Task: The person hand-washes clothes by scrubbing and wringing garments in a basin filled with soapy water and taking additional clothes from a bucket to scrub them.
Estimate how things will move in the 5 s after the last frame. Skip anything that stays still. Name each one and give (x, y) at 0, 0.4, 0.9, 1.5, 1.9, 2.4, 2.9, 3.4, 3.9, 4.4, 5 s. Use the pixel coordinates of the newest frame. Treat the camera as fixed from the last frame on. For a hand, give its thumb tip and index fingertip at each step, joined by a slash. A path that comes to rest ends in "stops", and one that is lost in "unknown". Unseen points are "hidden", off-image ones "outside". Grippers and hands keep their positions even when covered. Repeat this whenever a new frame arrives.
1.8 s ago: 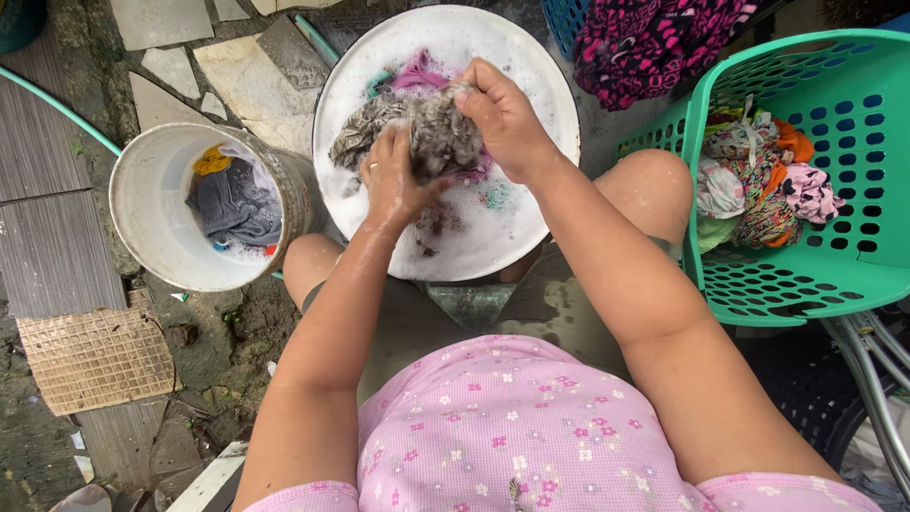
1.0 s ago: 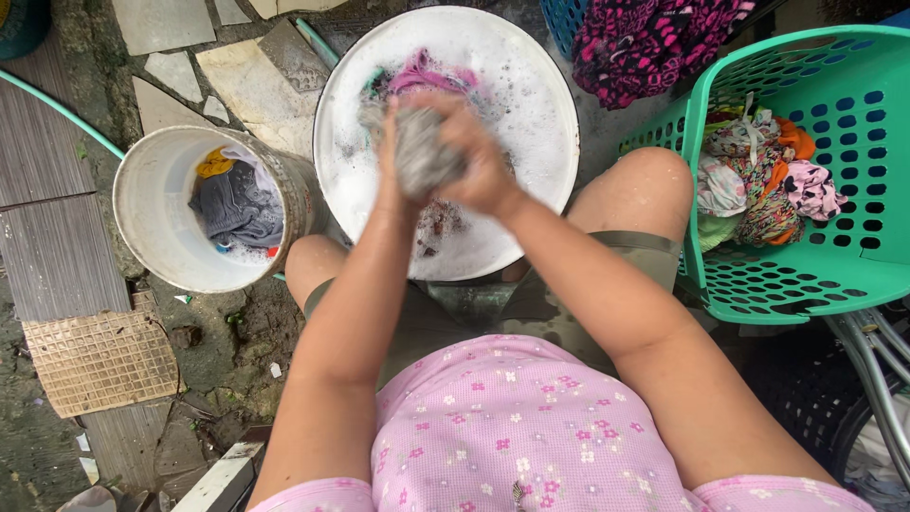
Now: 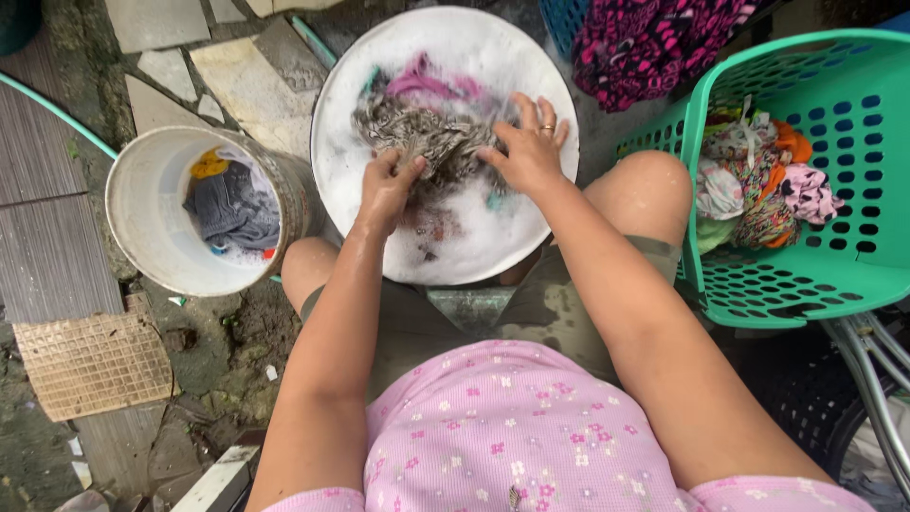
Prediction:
grey patterned garment: (431, 142) (436, 127) (462, 135) (459, 144) (450, 149) (436, 139) (449, 138) (451, 152) (451, 156) (454, 154) (437, 116)
left hand: (422, 160)/(411, 155) (429, 112)/(454, 110) (424, 135)/(429, 146) (433, 117)/(456, 120) (377, 121)/(399, 134) (401, 143)/(389, 148) (414, 137)/(426, 131) (405, 139)/(410, 137) (433, 98)/(458, 119) (427, 171)/(393, 133) (347, 85)/(393, 64)
right hand: (478, 151)/(492, 123) (410, 138)/(438, 146) (492, 128)/(496, 68) (436, 125)/(458, 125) (483, 111)/(512, 78) (413, 215)/(418, 198) (400, 220)/(417, 198) (457, 153)/(469, 127) (419, 188)/(434, 179) (511, 118)/(524, 77) (470, 133)/(481, 78)

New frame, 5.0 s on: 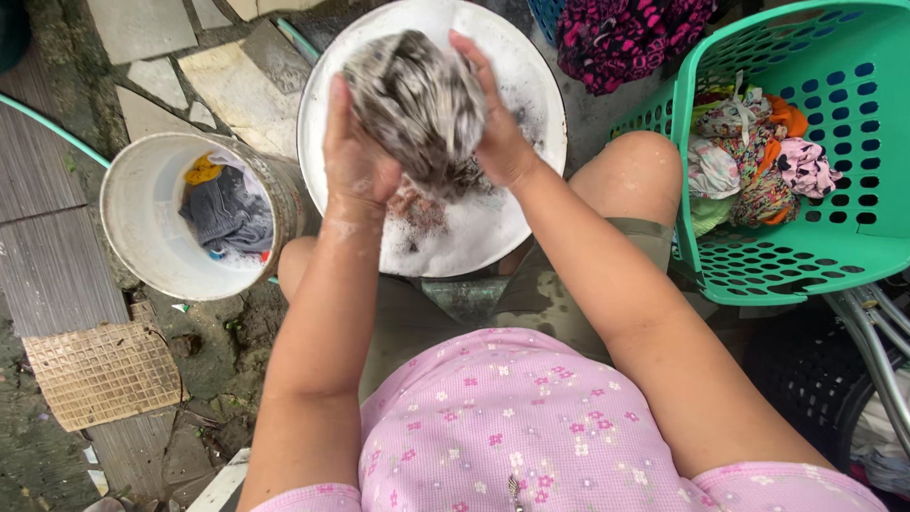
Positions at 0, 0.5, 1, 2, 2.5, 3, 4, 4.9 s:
grey patterned garment: (417, 110) (406, 144) (383, 113) (404, 93) (435, 115) (422, 93) (417, 111) (437, 134)
left hand: (323, 82)/(369, 59) (404, 102)/(439, 95) (327, 102)/(338, 66) (307, 71)/(361, 39) (435, 119)/(424, 112) (381, 94)/(386, 51) (358, 71)/(401, 64) (432, 107)/(444, 107)
right hand: (453, 126)/(459, 69) (389, 147)/(415, 149) (449, 174)/(448, 135) (480, 118)/(469, 83) (462, 92)/(472, 74) (457, 154)/(461, 105) (448, 149)/(444, 121) (455, 128)/(465, 101)

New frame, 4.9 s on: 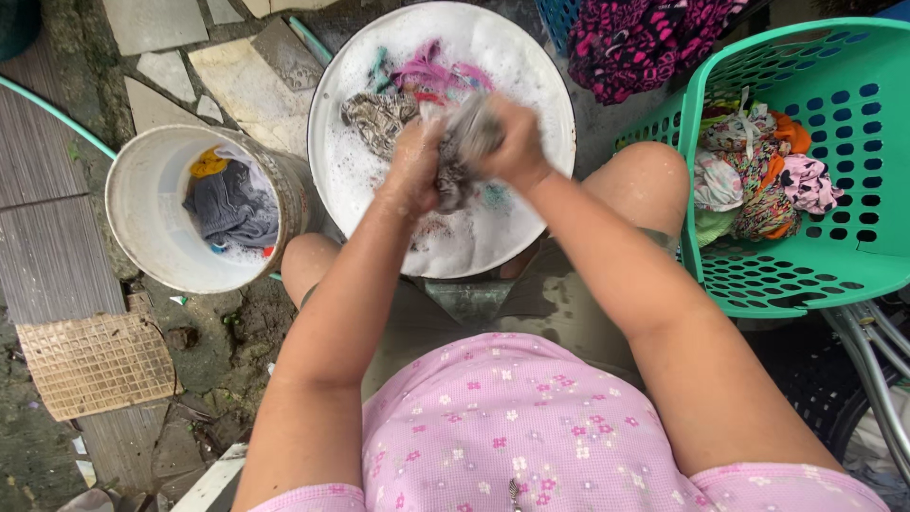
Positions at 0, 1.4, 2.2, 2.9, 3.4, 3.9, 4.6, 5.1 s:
grey patterned garment: (448, 135) (454, 89) (443, 111) (423, 110) (456, 123) (446, 127) (452, 124) (443, 144)
left hand: (444, 108)/(456, 109) (445, 132)/(446, 122) (437, 132)/(451, 105) (398, 115)/(397, 107) (449, 109)/(456, 118) (451, 177)/(425, 140) (417, 92)/(450, 81) (390, 128)/(425, 120)
right hand: (466, 130)/(477, 103) (471, 79)/(505, 35) (424, 167)/(426, 160) (450, 131)/(450, 88) (418, 167)/(437, 167) (477, 140)/(508, 78) (407, 158)/(425, 156) (481, 172)/(493, 121)

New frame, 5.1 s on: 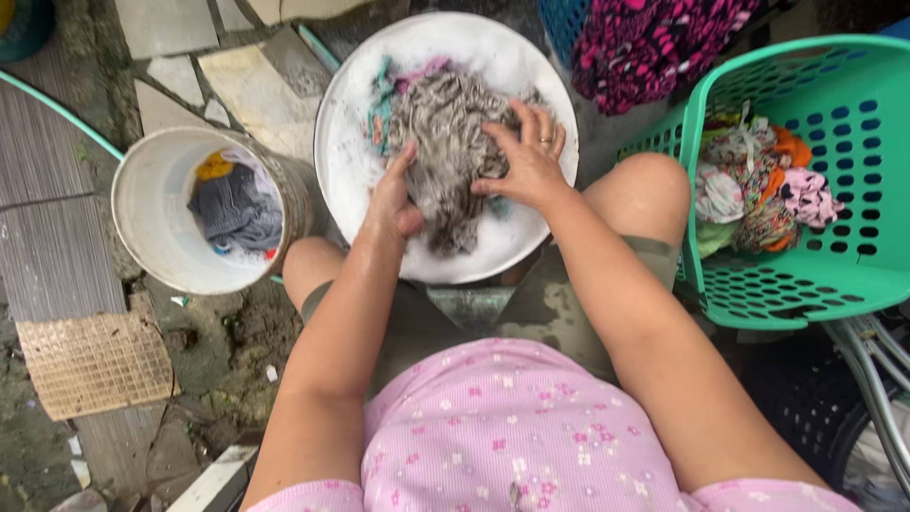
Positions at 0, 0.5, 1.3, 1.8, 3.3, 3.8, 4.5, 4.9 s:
grey patterned garment: (448, 149) (447, 146) (457, 152) (452, 121) (448, 85) (446, 114) (451, 104) (433, 187)
left hand: (396, 131)/(430, 125) (449, 153)/(444, 167) (441, 186)/(402, 120) (441, 119)/(445, 108) (432, 133)/(420, 75) (380, 123)/(424, 82) (399, 64)/(441, 60) (455, 146)/(462, 143)
right hand: (484, 178)/(497, 127) (429, 158)/(440, 135) (490, 172)/(490, 143) (450, 118)/(461, 114) (541, 86)/(504, 69) (502, 87)/(466, 78) (474, 79)/(476, 60) (437, 195)/(442, 183)

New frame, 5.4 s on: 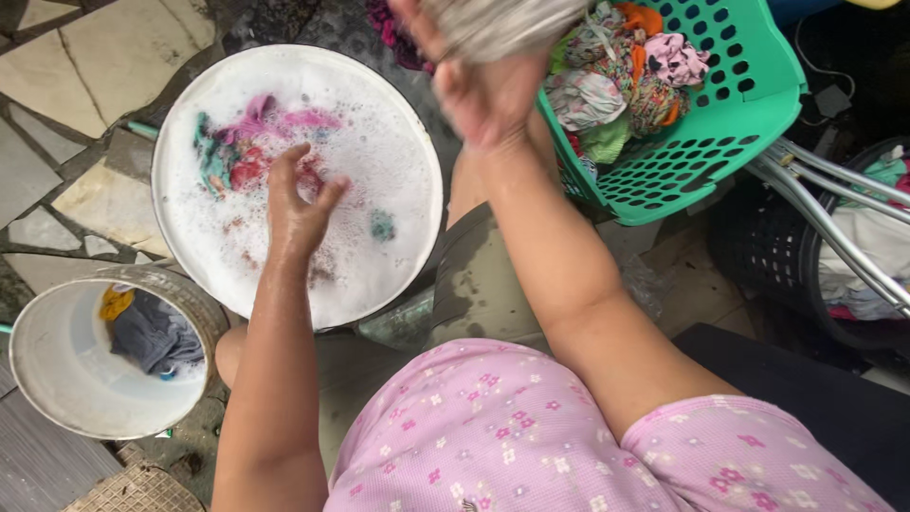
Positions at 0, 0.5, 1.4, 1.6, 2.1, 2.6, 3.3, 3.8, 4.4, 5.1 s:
grey patterned garment: (505, 23) (618, 66) stops
red patterned garment: (253, 168) (301, 177) (328, 205) (321, 174) (325, 184) (332, 205) (333, 204) (305, 210) (353, 212) (310, 204)
left hand: (310, 170)/(305, 148) (269, 152)/(282, 165) (288, 163)/(307, 169) (259, 201)/(254, 200) (333, 182)/(342, 176) (297, 197)/(313, 192) (323, 219)/(319, 220) (270, 161)/(310, 150) (345, 212)/(345, 200) (312, 171)/(328, 159)
right hand: (545, 7)/outside (381, 142)/(350, 111) (337, 193)/(349, 192) (374, 122)/(376, 92) (319, 228)/(326, 225) (350, 159)/(369, 162) (367, 176)/(350, 148) (289, 229)/(299, 218) (323, 151)/(341, 152) (302, 219)/(316, 215)

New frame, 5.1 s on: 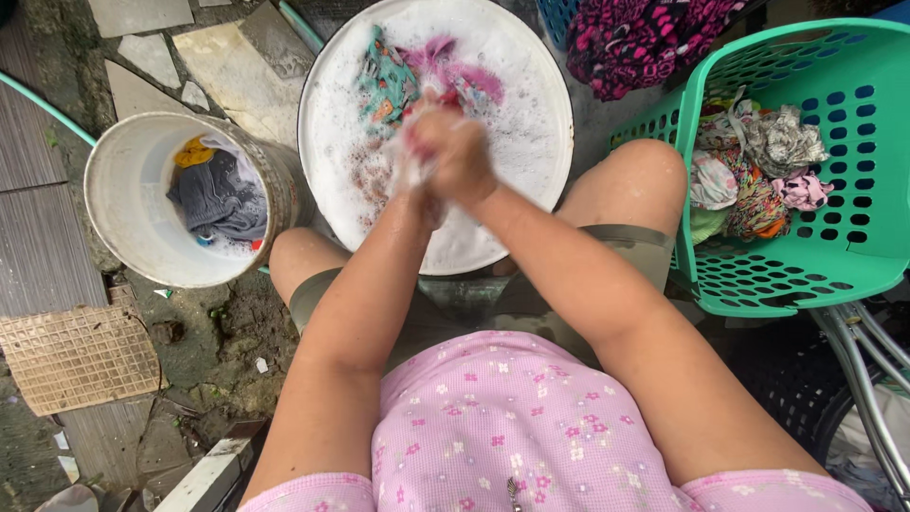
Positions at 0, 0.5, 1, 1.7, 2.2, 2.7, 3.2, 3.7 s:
red patterned garment: (424, 131) (475, 127) (438, 148) (430, 156) (434, 170) (450, 146) (446, 149) (449, 128)
left hand: (436, 103)/(454, 99) (425, 107)/(438, 108) (445, 80)/(458, 93) (416, 135)/(432, 129) (427, 179)/(422, 158) (451, 109)/(458, 118) (427, 128)/(436, 133) (415, 101)/(432, 123)
right hand: (417, 141)/(428, 144) (536, 59)/(543, 27) (424, 156)/(456, 155) (402, 185)/(402, 188) (474, 150)/(496, 125) (430, 110)/(442, 116) (466, 148)/(451, 113) (425, 136)/(450, 145)

